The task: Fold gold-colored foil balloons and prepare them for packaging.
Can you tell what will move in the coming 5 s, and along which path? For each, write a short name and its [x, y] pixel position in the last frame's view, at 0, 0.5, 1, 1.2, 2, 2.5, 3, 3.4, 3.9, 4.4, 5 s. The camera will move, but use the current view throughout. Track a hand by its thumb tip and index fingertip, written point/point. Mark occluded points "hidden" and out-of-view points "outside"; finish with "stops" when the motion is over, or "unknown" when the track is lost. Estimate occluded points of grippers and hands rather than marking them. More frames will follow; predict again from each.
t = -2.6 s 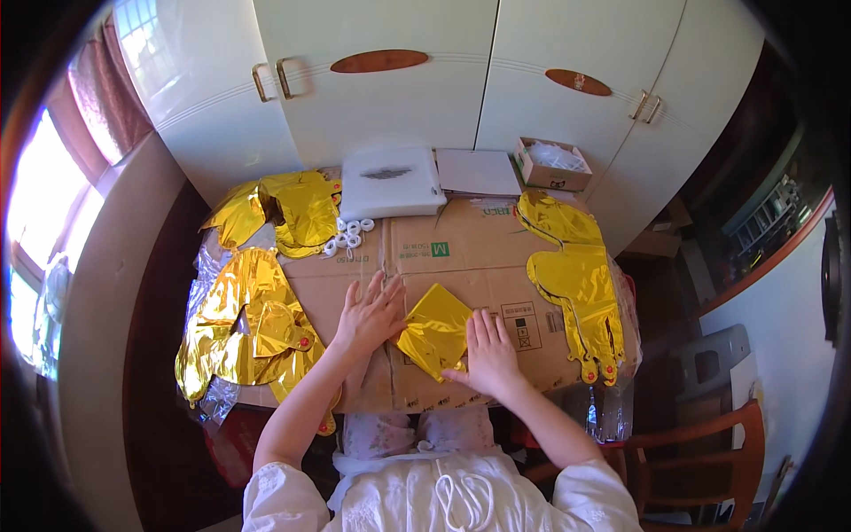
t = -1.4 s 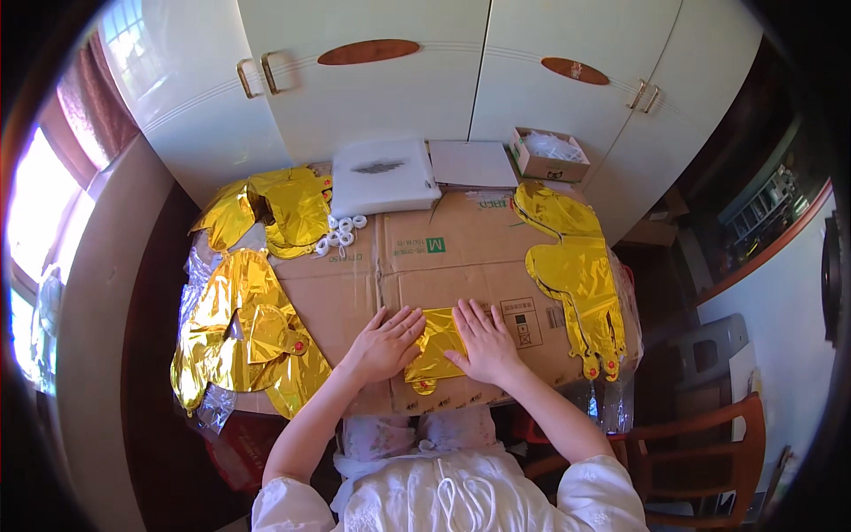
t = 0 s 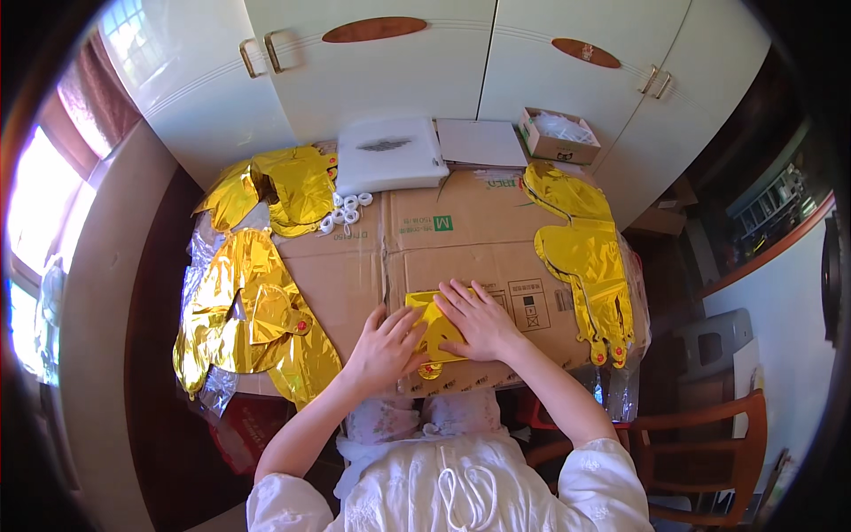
left hand: [422, 356]/[423, 326] [404, 369]/[414, 357] [426, 337]/[424, 328] [422, 341]/[424, 331] [421, 363]/[422, 356] [423, 351]/[414, 352] [418, 366]/[420, 355] [437, 396]/[421, 356] [418, 382]/[407, 354] [442, 332]/[425, 294] [441, 361]/[420, 296]
right hand: [440, 345]/[440, 293] [439, 354]/[434, 296] [445, 359]/[429, 306] [446, 352]/[427, 308] [445, 352]/[425, 307] [442, 359]/[425, 307] [442, 357]/[424, 309] [441, 358]/[424, 311] [437, 357]/[423, 312] [438, 357]/[429, 301] [459, 357]/[468, 289]

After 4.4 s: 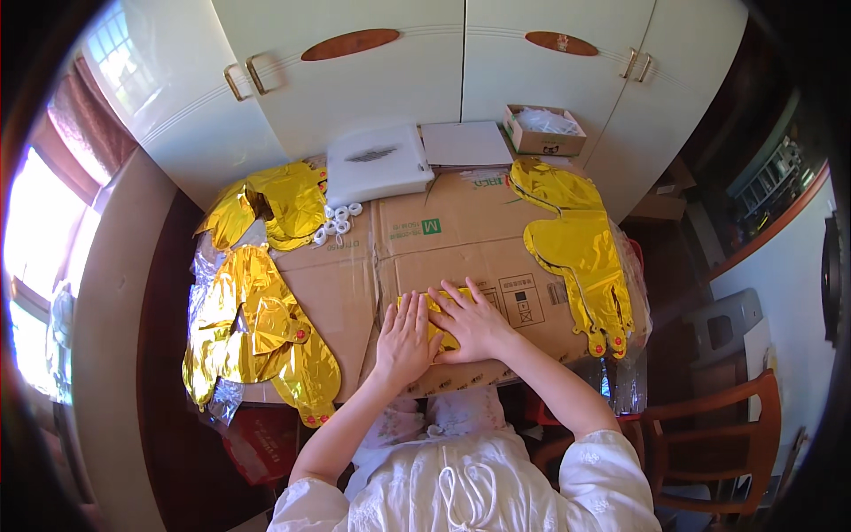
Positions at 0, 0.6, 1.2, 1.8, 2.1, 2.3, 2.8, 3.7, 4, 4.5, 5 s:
folded gold foil balloon: [433, 323] [443, 327] stops
left hand: [438, 334]/[420, 297] [439, 362]/[416, 300] [436, 356]/[416, 298] [430, 359]/[409, 299] [420, 366]/[404, 298] unknown
right hand: [436, 358]/[424, 305] [457, 357]/[462, 291] [493, 323]/[494, 276] [475, 353]/[465, 288] stops

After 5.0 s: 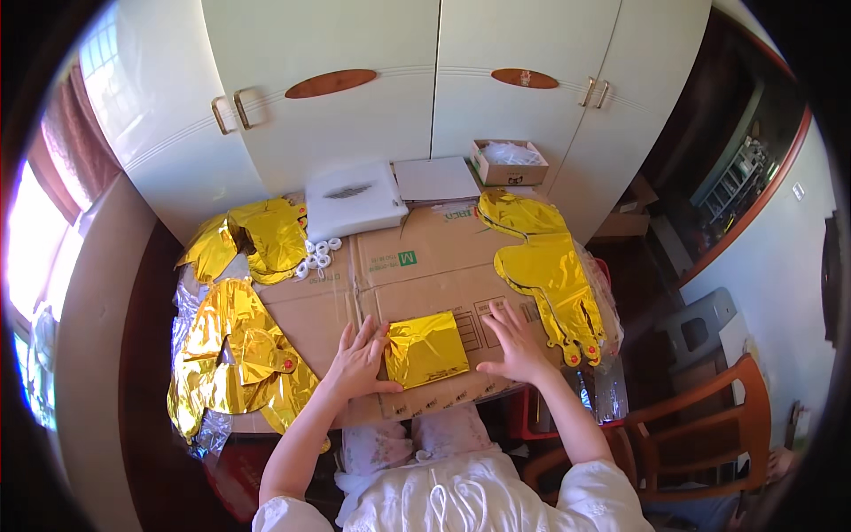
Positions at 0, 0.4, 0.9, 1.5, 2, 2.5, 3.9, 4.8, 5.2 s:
FALL printed backing card: [436, 180] [436, 180] [436, 180] [434, 175] [419, 138] [319, 301] [389, 311] [420, 335] [419, 336]
right hand: [478, 370]/[485, 319] [446, 366]/[446, 332] [423, 383]/[413, 331] unknown

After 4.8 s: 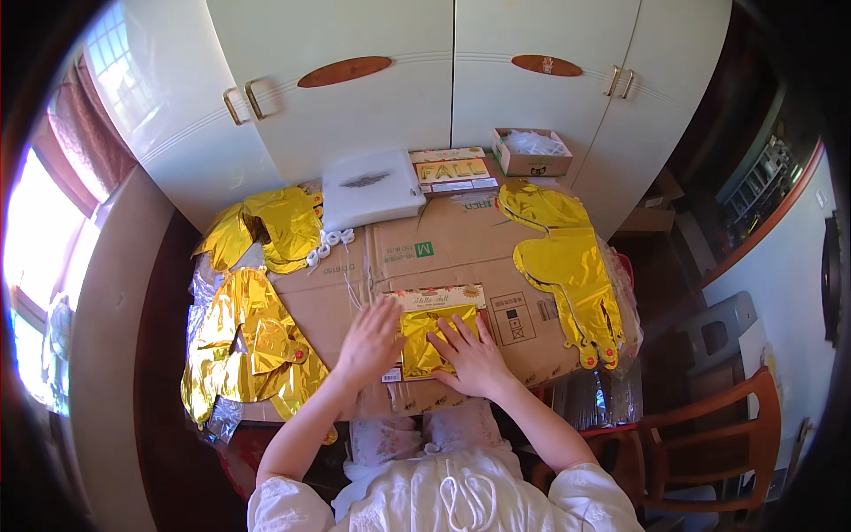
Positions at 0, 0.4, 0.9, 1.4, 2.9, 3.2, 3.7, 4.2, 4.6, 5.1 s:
left hand: [403, 340]/[400, 306] [434, 355]/[419, 314] [437, 366]/[420, 314] [438, 369]/[418, 312] [416, 374]/[411, 328] [415, 376]/[410, 329] [420, 364]/[412, 317] [424, 368]/[413, 315] [424, 370]/[411, 317] [417, 362]/[409, 315]
right hand: [434, 373]/[432, 332] [438, 372]/[439, 330] [472, 368]/[466, 306] [478, 354]/[482, 297] [442, 349]/[435, 318] [440, 360]/[435, 319] [438, 368]/[438, 316] [458, 338]/[464, 313] [453, 345]/[459, 316] [429, 351]/[425, 317]

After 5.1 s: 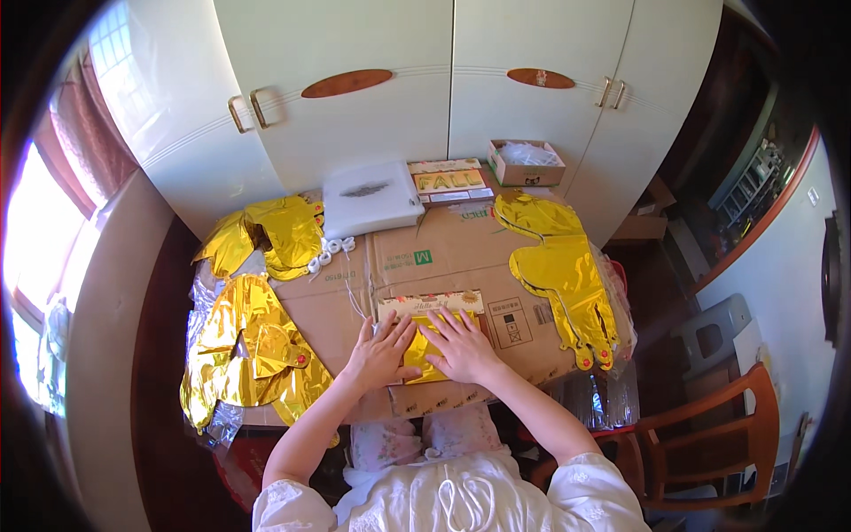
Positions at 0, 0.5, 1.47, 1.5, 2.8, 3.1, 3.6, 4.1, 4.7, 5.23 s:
FALL printed backing card: [431, 335] [431, 335] [376, 281] [369, 285] [418, 309] [428, 325] stops
left hand: [417, 367]/[408, 322] [366, 306]/[362, 291] [344, 246]/[339, 238] [335, 248]/[332, 238] [434, 264]/[432, 259] [457, 289]/[458, 276] [439, 290]/[442, 271] [432, 363]/[416, 317] [431, 367]/[413, 317] unknown

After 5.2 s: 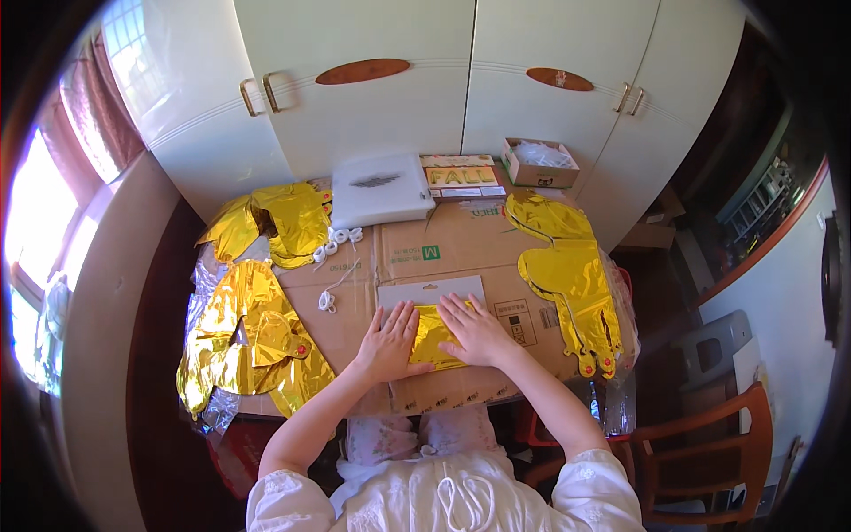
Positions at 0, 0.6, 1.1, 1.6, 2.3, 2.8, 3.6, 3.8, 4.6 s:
small white ribbon roll: [327, 302] [330, 307] [334, 312] [367, 346] [402, 481] [394, 461] [406, 444] [409, 440] [408, 447]
right hand: [440, 347]/[443, 305] [442, 370]/[438, 309] unknown

